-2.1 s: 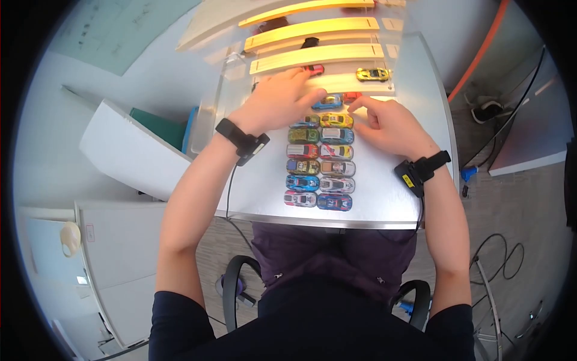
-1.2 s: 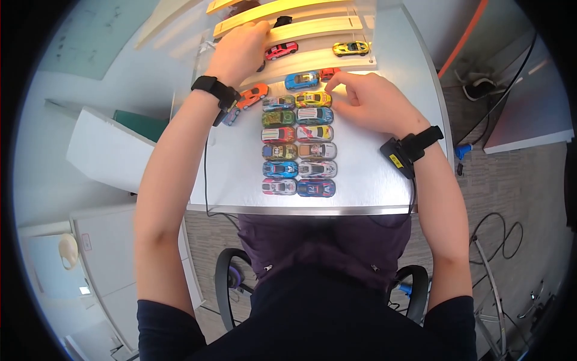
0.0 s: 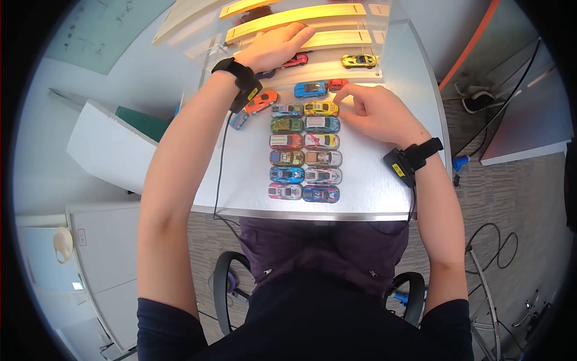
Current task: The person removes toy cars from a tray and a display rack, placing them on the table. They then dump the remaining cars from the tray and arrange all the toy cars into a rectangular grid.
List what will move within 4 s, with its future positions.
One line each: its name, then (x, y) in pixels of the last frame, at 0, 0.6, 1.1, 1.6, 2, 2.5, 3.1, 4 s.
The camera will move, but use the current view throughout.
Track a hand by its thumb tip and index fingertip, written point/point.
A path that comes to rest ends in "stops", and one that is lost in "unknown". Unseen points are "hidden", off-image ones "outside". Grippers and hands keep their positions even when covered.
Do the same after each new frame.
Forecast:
red toy sports car: (294, 60) (294, 60) (297, 62) (311, 71) (313, 72) stops
navy blue toy car: (265, 73) (262, 69) (259, 65) (285, 61) (273, 65) (256, 71) stops
blue patterned toy race car: hidden hidden hidden (309, 54) (309, 54) (309, 54) (308, 55) (239, 112)
left hand: (310, 31)/(307, 31) (299, 74)/(289, 49) (310, 90)/(297, 54) (316, 91)/(308, 58) (334, 88)/(321, 57) (338, 92)/(321, 57) (341, 82)/(317, 57) (228, 129)/(231, 105)
right hand: (345, 111)/(341, 102) (346, 111)/(343, 102) (346, 114)/(344, 105) (345, 113)/(343, 105) (346, 112)/(342, 103) (354, 107)/(347, 94) (353, 107)/(347, 95) (354, 103)/(348, 94)

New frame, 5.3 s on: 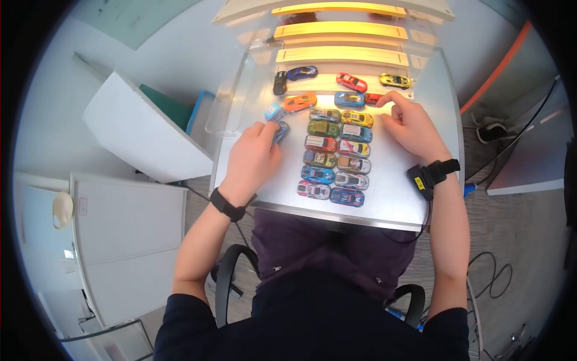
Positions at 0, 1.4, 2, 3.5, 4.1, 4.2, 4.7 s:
navy blue toy car: (302, 72) (278, 178) (290, 175) stops
blue patterned toy race car: (279, 133) (276, 133) (276, 133) (277, 131) (293, 140) (294, 140) (297, 141)
left hand: (273, 146)/(276, 128) (279, 188)/(271, 177) (285, 184)/(283, 173) (269, 142)/(264, 133) (294, 149)/(285, 137) (295, 150)/(287, 137) (294, 145)/(291, 129)

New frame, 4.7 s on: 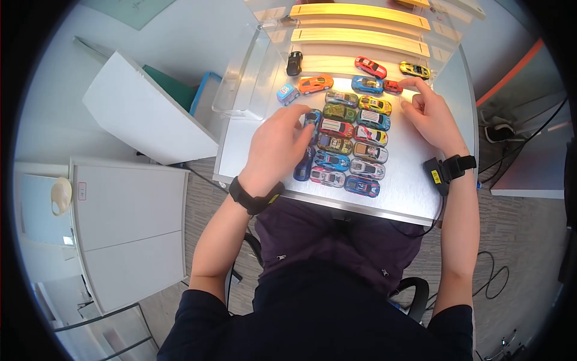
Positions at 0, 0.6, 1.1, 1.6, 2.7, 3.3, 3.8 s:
red toy sports car: (371, 67) (371, 67) (371, 67) (371, 67) (371, 68) (316, 86) (318, 93)
orange toy sports car: (315, 84) (315, 84) (319, 81) (293, 102) (280, 133) stops
left hand: (309, 128)/(307, 111) (305, 87)/(302, 79) (316, 84)/(313, 75) (300, 106)/(294, 92) (358, 69)/(367, 60) (316, 96)/(302, 90) (321, 86)/(316, 73)

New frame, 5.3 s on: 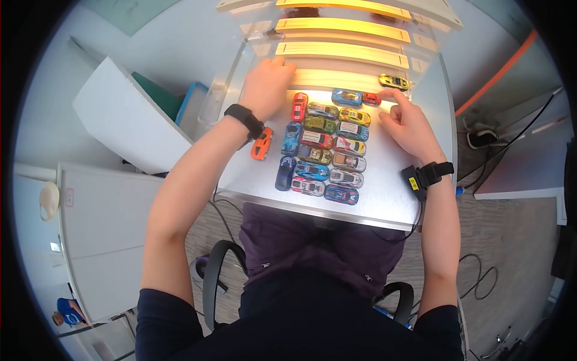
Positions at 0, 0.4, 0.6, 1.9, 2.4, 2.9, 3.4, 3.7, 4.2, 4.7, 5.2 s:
black toy car: hidden (249, 120) (229, 147) (227, 157) (227, 154) stops
bright blue toy car: (347, 97) (347, 97) (347, 97) (347, 97) (342, 98) (384, 112) (376, 187) (370, 191) (366, 192) (364, 196) (364, 201)
left hand: (281, 80)/(290, 73) (259, 120)/(261, 102) (243, 145)/(240, 128) (239, 152)/(236, 145) stops
right hand: (384, 116)/(381, 101) (381, 109)/(378, 99) (365, 102)/(363, 96) (353, 98)/(355, 93) (346, 103)/(347, 94) (383, 123)/(386, 100) (372, 197)/(382, 180) (369, 198)/(376, 184) (366, 201)/(373, 184) (374, 193)/(381, 180) (361, 217)/(376, 185)

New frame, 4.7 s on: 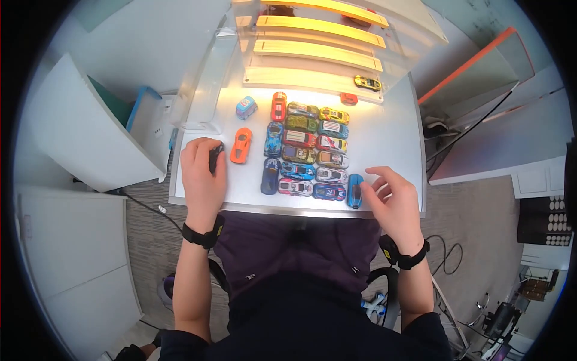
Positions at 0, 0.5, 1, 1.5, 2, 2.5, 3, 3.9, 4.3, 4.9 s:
black toy car: (215, 158) (215, 158) (216, 158) (33, 240) (310, 223) (380, 169) (369, 162) (366, 158) (359, 156) (354, 155)
right hand: (364, 187)/(369, 174) (354, 211)/(364, 179) (354, 208)/(363, 181) (357, 200)/(365, 176) (328, 243)/(332, 208) (390, 171)/(383, 155) (384, 164)/(369, 149) (365, 175)/(371, 154) (359, 173)/(364, 154) (367, 198)/(377, 177)

